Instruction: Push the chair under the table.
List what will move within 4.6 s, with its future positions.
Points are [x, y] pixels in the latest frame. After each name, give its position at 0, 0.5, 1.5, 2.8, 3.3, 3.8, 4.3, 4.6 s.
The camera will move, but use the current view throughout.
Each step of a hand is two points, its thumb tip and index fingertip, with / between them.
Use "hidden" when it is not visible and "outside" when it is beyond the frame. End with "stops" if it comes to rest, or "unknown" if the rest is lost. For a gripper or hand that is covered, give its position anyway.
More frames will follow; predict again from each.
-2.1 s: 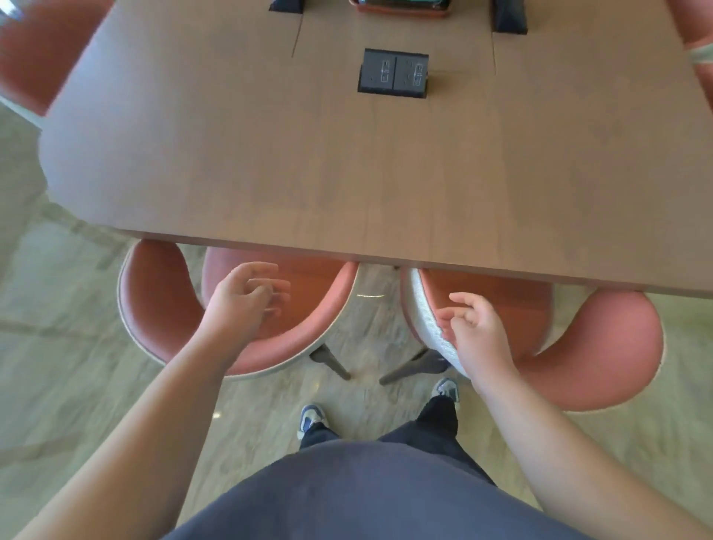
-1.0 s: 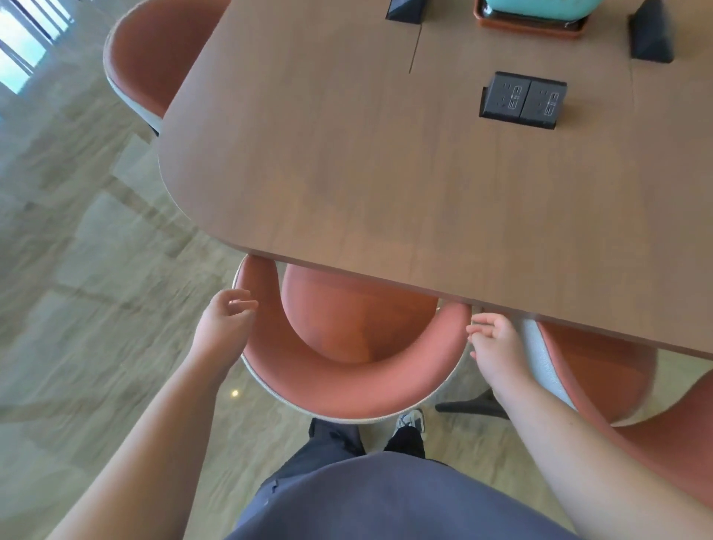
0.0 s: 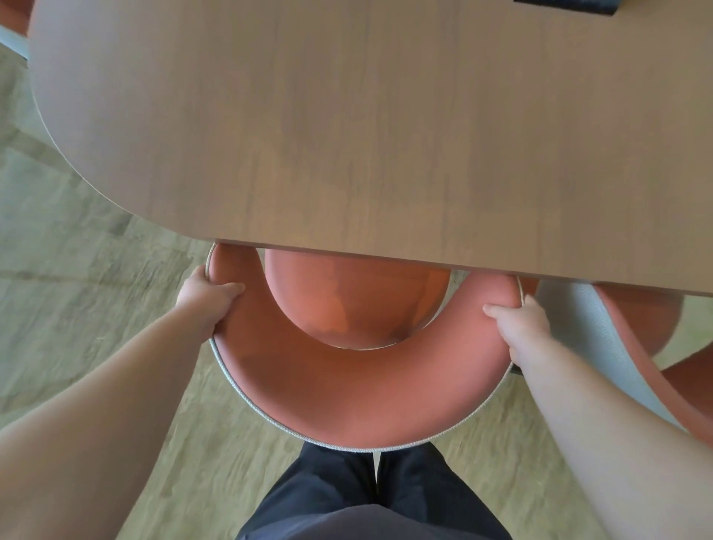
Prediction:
coral and white curved-back chair: [362, 359] [370, 361] [390, 359] [401, 305] stops
left hand: [242, 282]/[224, 272] [251, 286]/[238, 278] [297, 289]/[282, 284] [346, 341]/[382, 326] outside unknown
right hand: [482, 305]/[508, 299] [499, 309]/[519, 300] [540, 308]/[563, 300] [661, 529]/[660, 476] unknown

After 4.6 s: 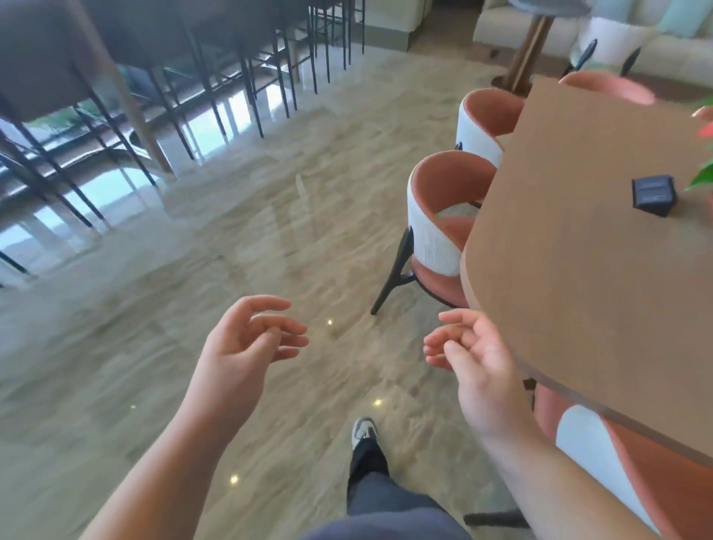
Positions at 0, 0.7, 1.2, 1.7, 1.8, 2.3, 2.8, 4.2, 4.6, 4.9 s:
coral and white curved-back chair: [443, 219] [443, 219] [443, 219] [443, 219] [443, 219] [443, 219] [443, 219] [430, 206] [430, 201] [432, 190]
left hand: [269, 334]/[290, 308] [275, 130]/[286, 114] [280, 84]/[290, 72] [351, 54]/[361, 46] [375, 46]/[384, 42] [461, 39]/[470, 40] [512, 86]/[520, 87] [481, 181]/[483, 183] [480, 173]/[483, 176] [479, 161]/[482, 163]
right hand: [448, 346]/[439, 325] [389, 143]/[386, 123] [366, 112]/[363, 96] [405, 85]/[407, 72] [420, 90]/[422, 73] [479, 95]/[486, 81] [486, 121]/[500, 116] [446, 235]/[443, 244] [444, 227]/[444, 233] [446, 215]/[445, 219]

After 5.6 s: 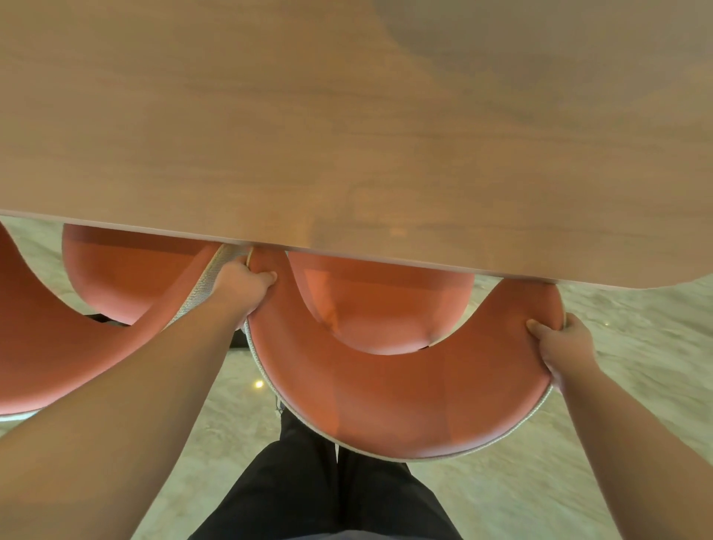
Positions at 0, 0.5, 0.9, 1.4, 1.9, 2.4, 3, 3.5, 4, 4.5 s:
coral and white curved-back chair: [401, 362] [398, 358] [398, 358] [392, 343] stops
left hand: [272, 272]/[265, 266] [276, 264]/[264, 258] [262, 294]/[263, 277] [171, 393]/[185, 372] unknown
right hand: [526, 322]/[538, 321] [524, 315]/[540, 319] [543, 338]/[560, 318] [510, 442]/[509, 410] outside unknown

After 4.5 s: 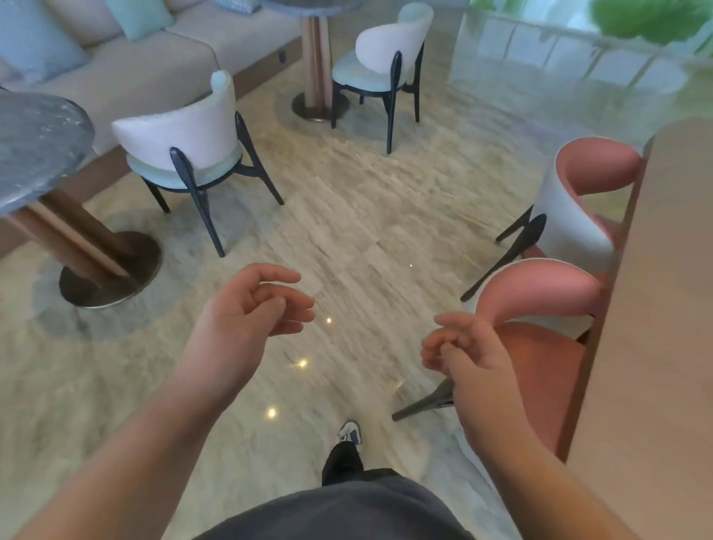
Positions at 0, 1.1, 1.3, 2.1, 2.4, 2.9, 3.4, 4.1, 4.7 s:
coral and white curved-back chair: [535, 345] [535, 345] [535, 345] [512, 325] [496, 334] [495, 342] [500, 320] [511, 313] [527, 299]
left hand: [273, 301]/[298, 281] [500, 119]/[515, 116] [564, 160]/[582, 161] [585, 271]/[595, 267] [578, 300]/[578, 281] [575, 293]/[579, 285] [576, 272]/[583, 265] [585, 268]/[585, 263] [580, 237]/[588, 247]
right hand: [449, 353]/[434, 324] [542, 218]/[556, 194] [566, 275]/[590, 257] [536, 407]/[535, 438] [528, 414]/[513, 438] [516, 421]/[513, 434] [523, 395]/[520, 399] [534, 382]/[530, 390] [536, 347]/[541, 379]

